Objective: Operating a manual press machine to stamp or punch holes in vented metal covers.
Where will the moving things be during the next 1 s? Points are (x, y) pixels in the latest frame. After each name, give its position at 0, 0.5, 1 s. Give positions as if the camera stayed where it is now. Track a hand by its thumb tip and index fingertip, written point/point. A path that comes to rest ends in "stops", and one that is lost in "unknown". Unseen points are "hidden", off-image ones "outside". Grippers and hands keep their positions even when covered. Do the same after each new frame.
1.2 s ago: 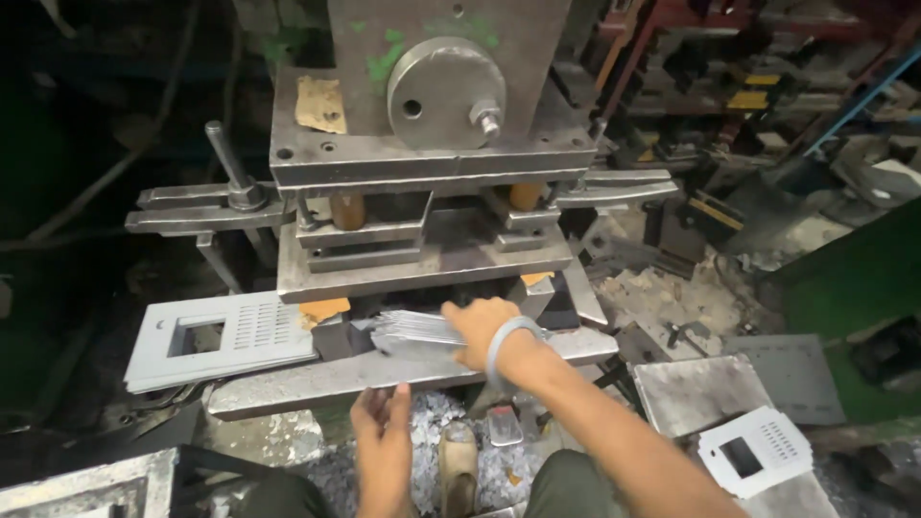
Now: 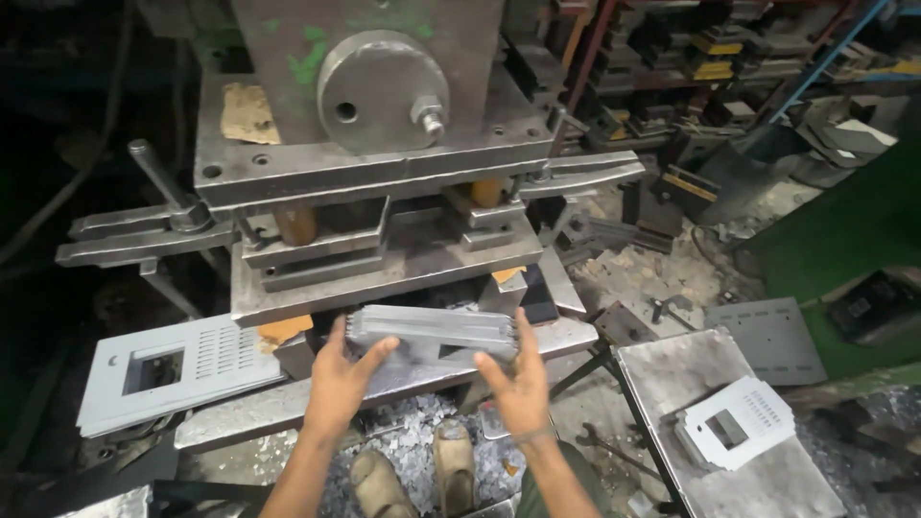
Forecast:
left hand: (392, 344)/(342, 321) (388, 348)/(348, 320) (390, 344)/(372, 319)
right hand: (476, 360)/(521, 312) (485, 362)/(518, 317) (512, 344)/(510, 317)

